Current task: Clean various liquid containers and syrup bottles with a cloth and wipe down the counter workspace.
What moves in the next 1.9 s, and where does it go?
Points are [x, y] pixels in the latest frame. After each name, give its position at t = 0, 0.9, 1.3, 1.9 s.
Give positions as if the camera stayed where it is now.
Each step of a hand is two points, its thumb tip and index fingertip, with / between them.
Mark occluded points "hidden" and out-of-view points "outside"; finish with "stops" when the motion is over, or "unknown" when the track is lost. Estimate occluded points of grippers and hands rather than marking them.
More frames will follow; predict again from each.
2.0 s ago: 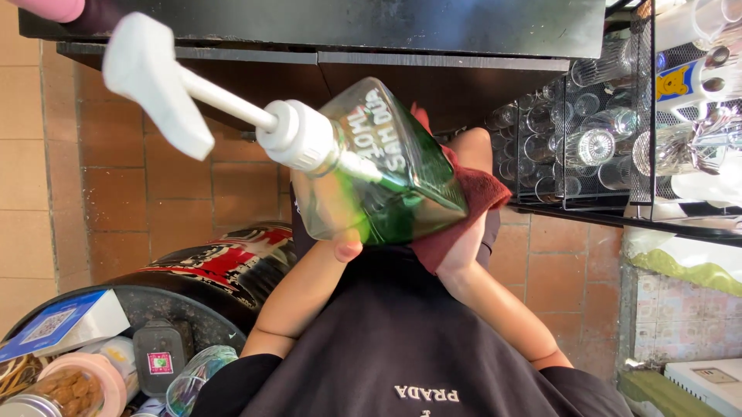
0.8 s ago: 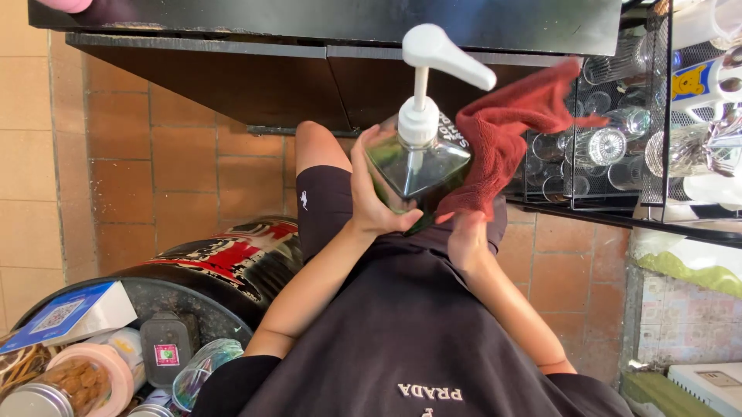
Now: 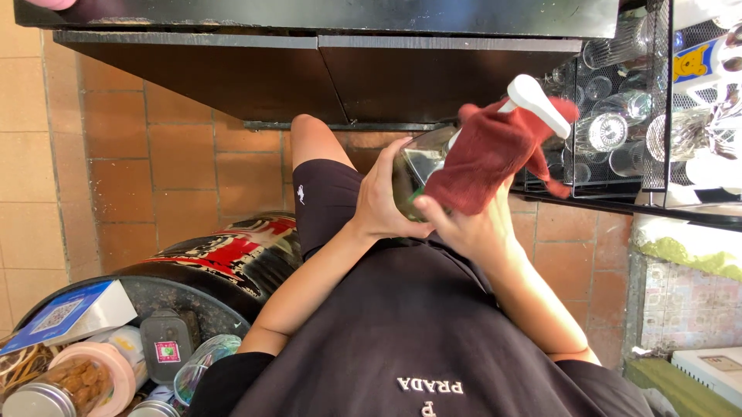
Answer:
green syrup pump bottle: [427, 171] [434, 138] [400, 138] [385, 120]
dark red cloth: [493, 153] [450, 158] [428, 201] [375, 216]
left hand: [435, 221]/[405, 136] [415, 179]/[402, 133] [413, 184]/[353, 107] [395, 180]/[325, 88]
right hand: [419, 203]/[437, 166] [372, 232]/[394, 175] [396, 247]/[400, 187] [452, 187]/[397, 159]

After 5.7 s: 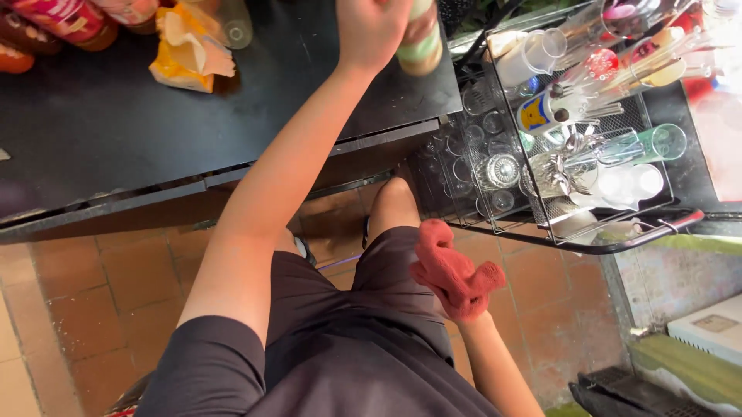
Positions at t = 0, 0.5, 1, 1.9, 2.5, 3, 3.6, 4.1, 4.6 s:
dark red cloth: [454, 272] [408, 326] [379, 362] [375, 362] [340, 363] [352, 358] [366, 358] [356, 403] [375, 285]
mint stacked container with loop lid: hidden [259, 149] [244, 151] [304, 387] [293, 363] [295, 361] [300, 352] [341, 358] [383, 296]
right hand: [422, 266]/[423, 248] [408, 326]/[351, 276] [354, 338]/[326, 278] [353, 372]/[329, 305] [314, 393]/[303, 348] [329, 384]/[324, 331] [333, 365]/[346, 314] [330, 384]/[332, 323] [405, 317]/[383, 282]

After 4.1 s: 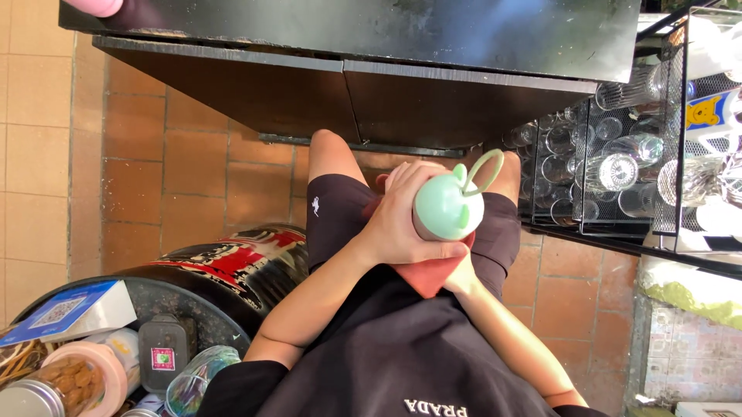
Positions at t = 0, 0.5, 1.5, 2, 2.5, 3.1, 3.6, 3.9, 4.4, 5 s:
dark red cloth: [427, 269] [472, 182] [459, 191] [468, 171] [422, 196] [430, 191] [456, 190] [484, 152] [431, 187] [444, 194]
mint stacked container with loop lid: [441, 211] [499, 173] [424, 215] [426, 191] [421, 168] [416, 170] [432, 175] [428, 176] [433, 161] [441, 172]
left hand: [464, 253]/[451, 178] [440, 255]/[425, 184] [402, 195]/[425, 219] [404, 213]/[418, 181] [383, 183]/[411, 178] [378, 173]/[413, 178] [401, 198]/[409, 165] [403, 195]/[412, 169] [404, 194]/[402, 169] [404, 195]/[414, 178]
right hand: [412, 239]/[428, 190] [495, 216]/[476, 185] [423, 179]/[438, 155] [456, 165]/[481, 146] [400, 186]/[422, 142] [403, 169]/[437, 133] [430, 177]/[456, 142] [459, 173]/[480, 156] [416, 177]/[442, 141] [435, 188]/[454, 145]

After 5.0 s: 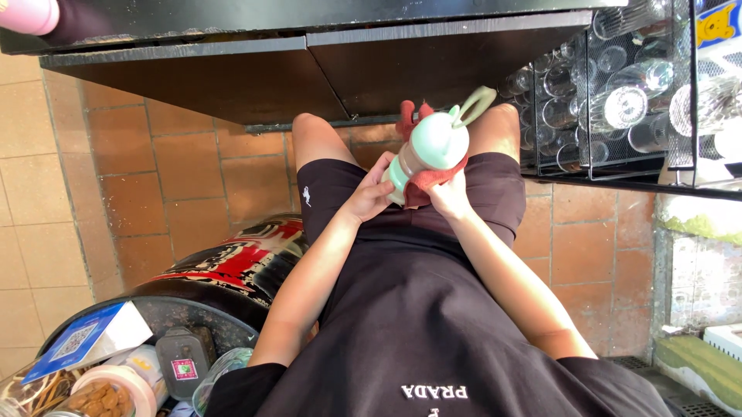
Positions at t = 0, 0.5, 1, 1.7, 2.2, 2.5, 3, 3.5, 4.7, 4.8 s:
dark red cloth: [429, 176] [438, 171] [440, 166] [442, 168] [444, 167] [441, 169] [444, 165] [420, 202] [405, 182] [411, 195]
mint stacked container with loop lid: [424, 153] [431, 155] [439, 145] [445, 148] [449, 147] [445, 150] [438, 150] [390, 187] [376, 165] [371, 169]
left hand: [390, 182]/[400, 162] [390, 170]/[409, 160] [420, 186]/[404, 149] [418, 192]/[410, 153] [419, 195]/[410, 155] [408, 180]/[411, 162] [409, 193]/[405, 170] [391, 190]/[386, 140] [392, 178]/[361, 125] [369, 172]/[350, 122]
right hand: [418, 171]/[432, 122] [429, 172]/[439, 130] [434, 153]/[449, 124] [441, 155]/[453, 124] [443, 156]/[445, 121] [443, 155]/[453, 128] [439, 146]/[441, 136] [401, 198]/[395, 179] [385, 216]/[386, 159] [395, 219]/[382, 174]

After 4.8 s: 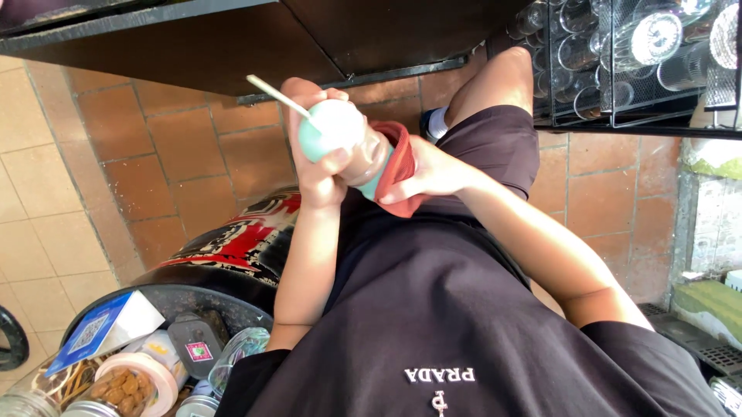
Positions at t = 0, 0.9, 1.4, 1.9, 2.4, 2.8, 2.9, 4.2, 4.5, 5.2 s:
dark red cloth: [400, 171] [400, 176] [417, 163] [422, 153] [424, 167] [416, 147] [401, 145] [417, 165] [412, 144] [410, 138]
mint stacked container with loop lid: [352, 148] [356, 156] [339, 154] [318, 135] [332, 142] [345, 118] [366, 121] [380, 194] [364, 139] [401, 114]
left hand: [346, 152]/[322, 98] [356, 174]/[322, 108] [321, 162]/[276, 107] [315, 152]/[240, 123] [352, 157]/[324, 105] [381, 124]/[324, 101] [398, 127]/[343, 100] [378, 227]/[398, 165] [391, 165]/[368, 117] [392, 133]/[382, 95]
right hand: [384, 199]/[368, 151] [389, 215]/[374, 159] [416, 125]/[370, 141] [450, 132]/[419, 119] [448, 147]/[421, 136] [414, 193]/[398, 164] [382, 207]/[377, 159] [397, 208]/[378, 151] [394, 232]/[382, 178] [375, 196]/[392, 140]

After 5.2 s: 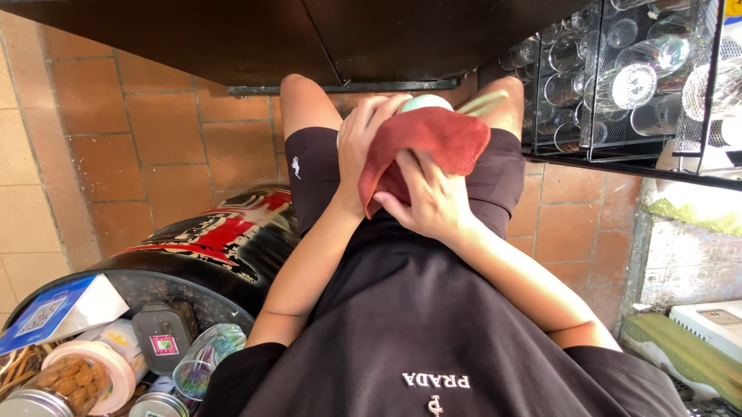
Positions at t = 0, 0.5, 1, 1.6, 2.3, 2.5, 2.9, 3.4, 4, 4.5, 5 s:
dark red cloth: [423, 141] [437, 166] [429, 181] [445, 207] [432, 219] [432, 217] [423, 159] [416, 164] [441, 127] [448, 142] [401, 162]
mint stacked container with loop lid: [422, 116] [401, 141] [373, 158] [380, 184] [376, 197] [376, 197] [378, 188] [337, 122] [325, 127] [338, 135] [352, 156]
left hand: [410, 133]/[406, 95] [421, 174]/[411, 112] [398, 185]/[384, 116] [357, 212]/[383, 120] [335, 213]/[367, 135] [350, 211]/[375, 156] [386, 209]/[384, 150] [277, 116]/[278, 66] [259, 117]/[270, 77] [297, 125]/[293, 87] [355, 164]/[350, 115]
right hand: [380, 194]/[406, 141] [407, 172]/[430, 108] [404, 204]/[394, 134] [410, 205]/[405, 143] [407, 230]/[390, 181] [408, 225]/[391, 184] [388, 207]/[402, 145] [382, 184]/[391, 132] [415, 157]/[406, 108] [398, 167]/[403, 116] [377, 204]/[371, 128]

